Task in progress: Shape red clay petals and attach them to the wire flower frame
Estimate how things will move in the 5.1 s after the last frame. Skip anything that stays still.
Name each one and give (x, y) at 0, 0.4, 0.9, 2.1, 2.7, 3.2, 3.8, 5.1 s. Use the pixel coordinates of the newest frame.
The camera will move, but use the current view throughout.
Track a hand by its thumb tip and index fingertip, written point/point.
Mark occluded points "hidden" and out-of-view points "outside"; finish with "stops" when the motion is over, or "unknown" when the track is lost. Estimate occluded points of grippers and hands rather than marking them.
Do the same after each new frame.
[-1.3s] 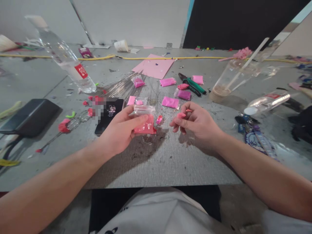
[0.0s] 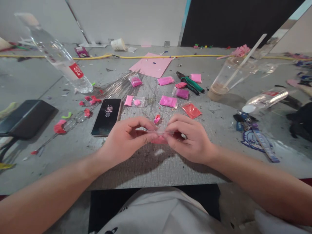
clear zip bag of red clay: (158, 137) (160, 140) (161, 140) (131, 121) stops
left hand: (158, 134)/(155, 133) (158, 135)/(154, 138) (157, 140)/(161, 141) (160, 137)/(162, 136) (158, 137)/(160, 134) (154, 138)/(155, 138) (153, 140)/(152, 143) (158, 140)/(161, 135)
right hand: (165, 136)/(165, 138) (162, 135)/(164, 138) (163, 137)/(168, 140) (164, 137)/(169, 136) (159, 136)/(163, 136) (156, 141)/(159, 140) (152, 145)/(154, 142) (160, 137)/(163, 139)

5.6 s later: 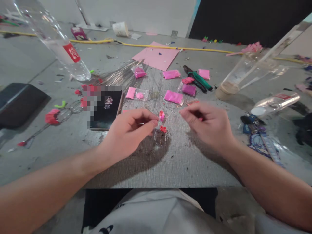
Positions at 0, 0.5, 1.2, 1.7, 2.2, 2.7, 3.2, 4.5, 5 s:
small lump of red clay: (200, 119) (204, 116) (200, 121) (206, 120) (212, 118) hidden hidden (188, 130) (188, 133)
left hand: (158, 123)/(159, 124) (144, 122)/(150, 123) (153, 123)/(152, 124) (156, 125)/(155, 127) (157, 128)/(156, 129) (156, 128)/(156, 130) (156, 129)/(157, 130) (168, 141)/(169, 142) (171, 146)/(172, 148)
right hand: (181, 113)/(179, 116) (194, 120)/(196, 123) (202, 130)/(203, 131) (194, 121)/(202, 120) (201, 131)/(197, 124) (199, 132)/(196, 124) (198, 132)/(197, 125) (169, 142)/(174, 133) (170, 143)/(177, 139)

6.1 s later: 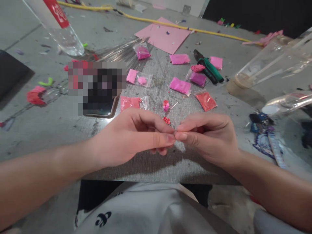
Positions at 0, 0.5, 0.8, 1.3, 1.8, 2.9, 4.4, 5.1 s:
left hand: (176, 143)/(174, 143) (174, 141)/(174, 142) (173, 141)/(173, 142) (173, 143)/(174, 146) (173, 141)/(175, 148) (162, 125)/(167, 129) (177, 141)/(186, 138) (178, 155)/(182, 159)
right hand: (174, 141)/(181, 132) (174, 140)/(181, 133) (172, 142)/(179, 137) (172, 144)/(176, 139) (171, 143)/(174, 139) (194, 115)/(194, 120) (195, 143)/(186, 142) (193, 150)/(196, 158)

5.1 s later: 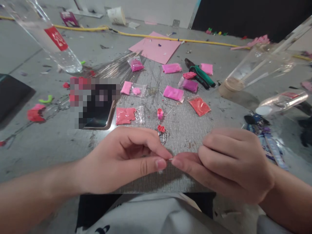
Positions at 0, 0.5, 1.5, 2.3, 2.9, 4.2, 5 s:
small lump of red clay: hidden hidden hidden hidden hidden (204, 104) (177, 118)
left hand: (169, 165)/(172, 169) (167, 164)/(169, 170) (160, 160)/(166, 169) (148, 160)/(164, 169) (166, 159)/(170, 162) (149, 151)/(132, 137) (143, 152)/(118, 139)
right hand: (186, 159)/(189, 167) (183, 156)/(178, 161) (181, 164)/(165, 161) (177, 165)/(162, 165) (172, 163)/(173, 166) (200, 106)/(195, 105) (182, 107)/(172, 119)

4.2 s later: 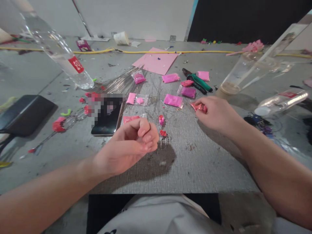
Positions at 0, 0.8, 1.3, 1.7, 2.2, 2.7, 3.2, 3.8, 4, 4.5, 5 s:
small lump of red clay: (202, 109) (173, 123) (185, 130) (184, 133) (190, 138) (182, 137) (177, 134) (163, 142) (163, 139) stops
left hand: (151, 151)/(138, 140) (146, 150)/(127, 142) (149, 144)/(134, 140) (150, 143)/(137, 143) (151, 142)/(138, 142) (159, 148)/(149, 147) (162, 142)/(160, 149) (167, 143)/(166, 152) (165, 140)/(165, 148) (165, 138)/(164, 143) (167, 139)/(165, 147)
right hand: (199, 111)/(194, 109) (175, 114)/(169, 124) (182, 142)/(191, 132) (186, 161)/(191, 135) (192, 162)/(196, 139) (181, 155)/(184, 139) (166, 142)/(170, 138) (161, 157)/(157, 139) (165, 143)/(158, 139) (165, 142)/(162, 140) (167, 141)/(164, 144)

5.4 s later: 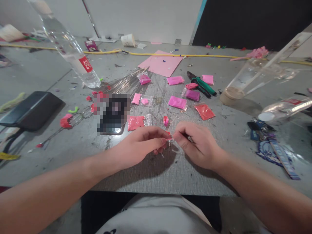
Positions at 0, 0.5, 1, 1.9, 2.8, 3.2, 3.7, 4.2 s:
small lump of red clay: (168, 138) (169, 136) (169, 138) hidden (159, 139) (160, 142) (160, 141) (162, 137)
left hand: (171, 141)/(171, 143) (172, 139)/(171, 142) (170, 140)/(172, 146) (167, 156)/(168, 157) (162, 142)/(162, 143) (162, 145)/(162, 146) (162, 145)/(162, 146) (165, 140)/(165, 139)
right hand: (176, 136)/(179, 143) (173, 134)/(180, 134) (171, 139)/(169, 140) (177, 124)/(182, 124) (165, 136)/(170, 138) (170, 127)/(172, 128) (166, 140)/(173, 135) (176, 122)/(172, 120)

